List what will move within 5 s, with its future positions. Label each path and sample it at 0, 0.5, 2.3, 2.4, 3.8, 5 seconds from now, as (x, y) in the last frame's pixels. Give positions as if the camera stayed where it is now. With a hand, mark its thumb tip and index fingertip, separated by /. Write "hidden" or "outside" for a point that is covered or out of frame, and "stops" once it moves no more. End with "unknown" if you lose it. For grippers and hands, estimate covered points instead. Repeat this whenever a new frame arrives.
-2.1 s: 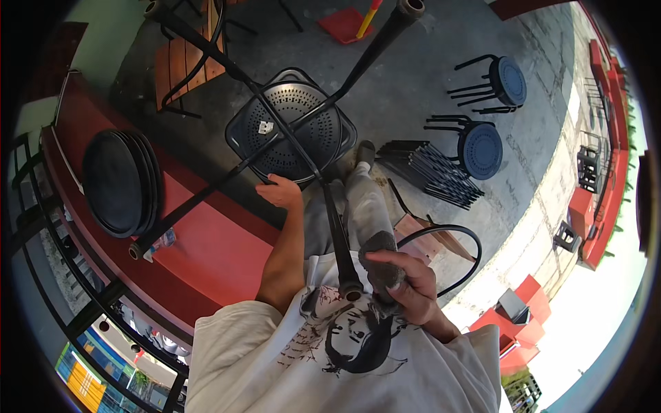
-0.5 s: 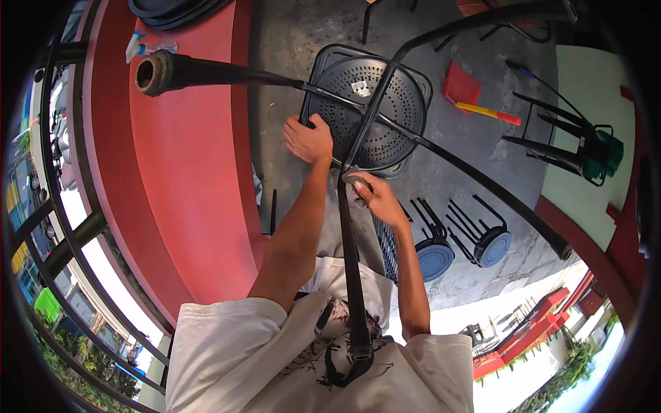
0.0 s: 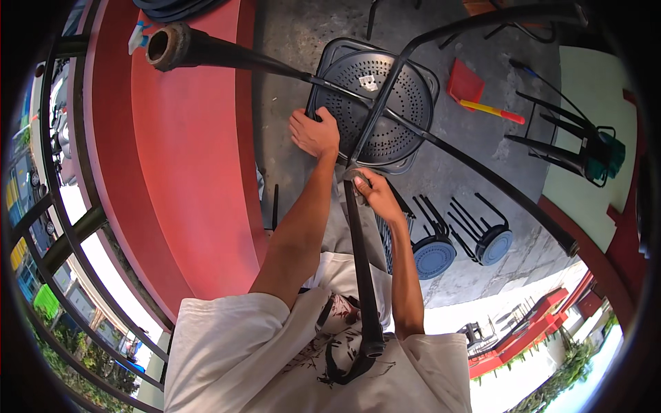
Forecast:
gray cleaning cloth: (356, 180) (365, 195) (376, 330) (376, 327) (371, 122) (364, 168)
right hand: (354, 178)/(347, 176) (361, 194)/(352, 191) (388, 327)/(359, 314) (387, 325)/(358, 314) (371, 133)/(365, 123) (363, 160)/(359, 167)

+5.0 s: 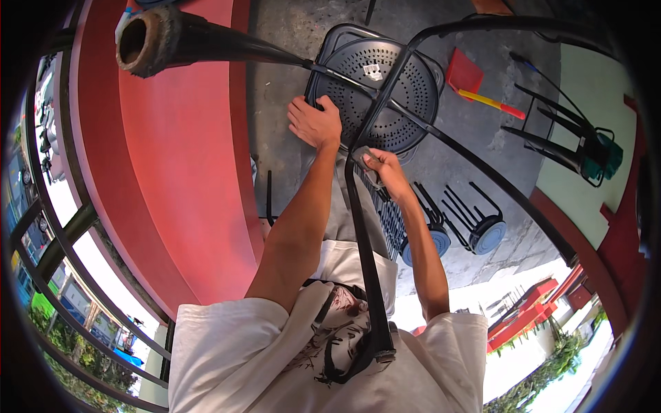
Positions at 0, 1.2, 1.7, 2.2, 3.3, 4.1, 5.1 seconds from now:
gray cleaning cloth: (365, 160) (361, 139) (358, 142) (357, 152) (351, 164) (351, 162) (386, 300)
left hand: (315, 99)/(302, 99) (316, 97)/(303, 98) (318, 98)/(303, 99) (318, 98)/(304, 99) (342, 130)/(361, 91) (334, 127)/(360, 68) (338, 127)/(361, 69)
right hand: (364, 152)/(360, 159) (358, 147)/(358, 141) (354, 154)/(350, 148) (355, 160)/(351, 158) (352, 168)/(351, 161) (349, 168)/(342, 162) (390, 313)/(372, 289)

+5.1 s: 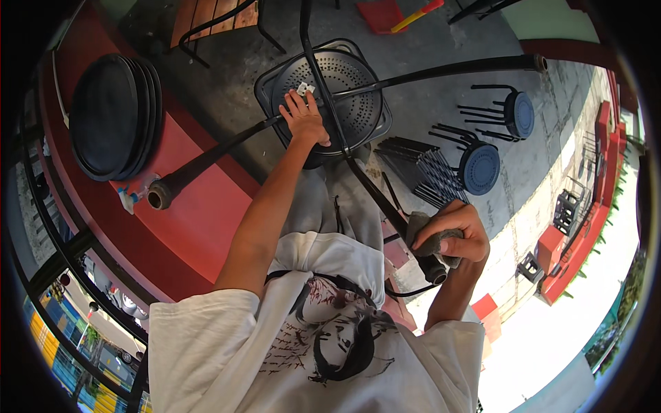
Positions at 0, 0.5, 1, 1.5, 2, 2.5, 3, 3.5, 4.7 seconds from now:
gray cleaning cloth: (429, 235) (363, 161) (439, 226) (449, 233) (444, 178) (346, 160) (347, 174) (347, 166) (369, 171)
right hand: (436, 243)/(414, 236) (366, 164)/(361, 166) (446, 239)/(427, 228) (457, 245)/(438, 229) (447, 176)/(439, 171) (334, 175)/(340, 153) (341, 186)/(338, 167) (346, 173)/(347, 155) (363, 182)/(366, 165)

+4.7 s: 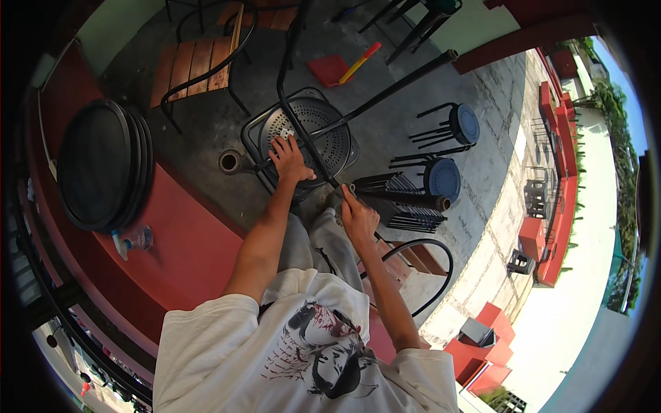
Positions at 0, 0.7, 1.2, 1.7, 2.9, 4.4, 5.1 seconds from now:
black metal stool with perforated round seat: hidden (301, 141) (309, 140) (289, 146) (287, 142) hidden hidden
gray cleaning cloth: (349, 191) (342, 198) (352, 217) (321, 200) (373, 204) (426, 203) (404, 202)
right hand: (346, 202)/(345, 187) (339, 206)/(340, 195) (355, 209)/(348, 207) (328, 188)/(322, 192) (377, 199)/(369, 206) (421, 213)/(431, 193) (395, 220)/(419, 188)

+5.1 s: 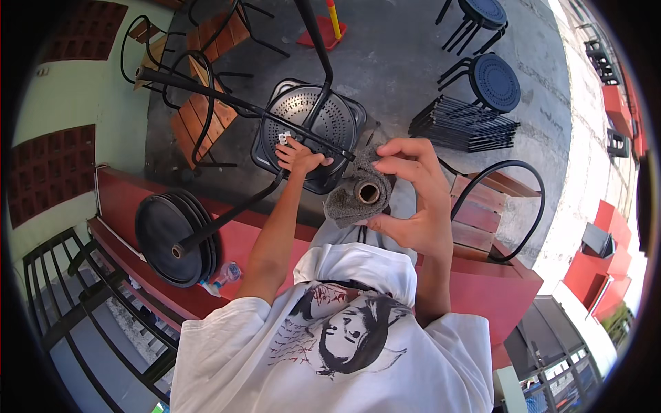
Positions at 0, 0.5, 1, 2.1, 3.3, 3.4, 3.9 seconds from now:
gray cleaning cloth: (356, 193) (362, 192) (355, 193) (346, 158) (361, 165) (369, 169) (378, 119)
right hand: (359, 217)/(368, 165) (315, 168)/(341, 180) (329, 216)/(357, 207) (334, 158)/(344, 153) (355, 168)/(354, 157) (366, 174)/(361, 158) (376, 121)/(365, 104)

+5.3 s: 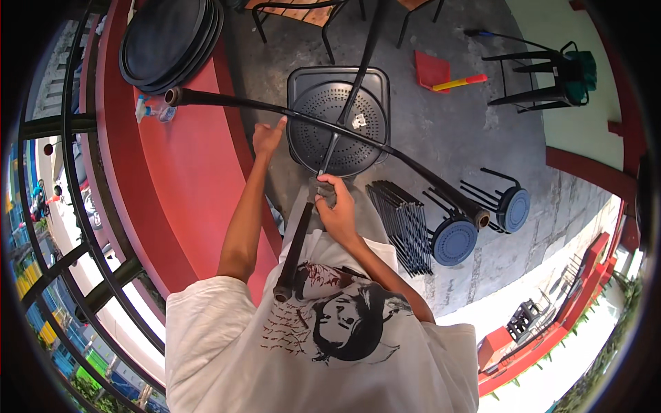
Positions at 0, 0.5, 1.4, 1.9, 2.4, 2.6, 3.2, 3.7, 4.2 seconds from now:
gray cleaning cloth: (325, 191) (438, 160) (362, 136) (335, 80) (334, 97) (330, 113) (331, 95) (348, 91) (346, 111)
left hand: (286, 120)/(269, 130) (325, 206)/(313, 177) (314, 142)/(308, 139) (320, 140)/(313, 135) (303, 139)/(289, 147) (301, 136)/(292, 145) (303, 130)/(289, 130) stops
right hand: (318, 197)/(321, 179) (439, 150)/(446, 143) (354, 135)/(362, 127) (341, 85)/(332, 73) (342, 100)/(342, 95) (339, 115)/(339, 110) (339, 99)/(340, 94) (345, 94)/(346, 90) (346, 115)/(346, 107)

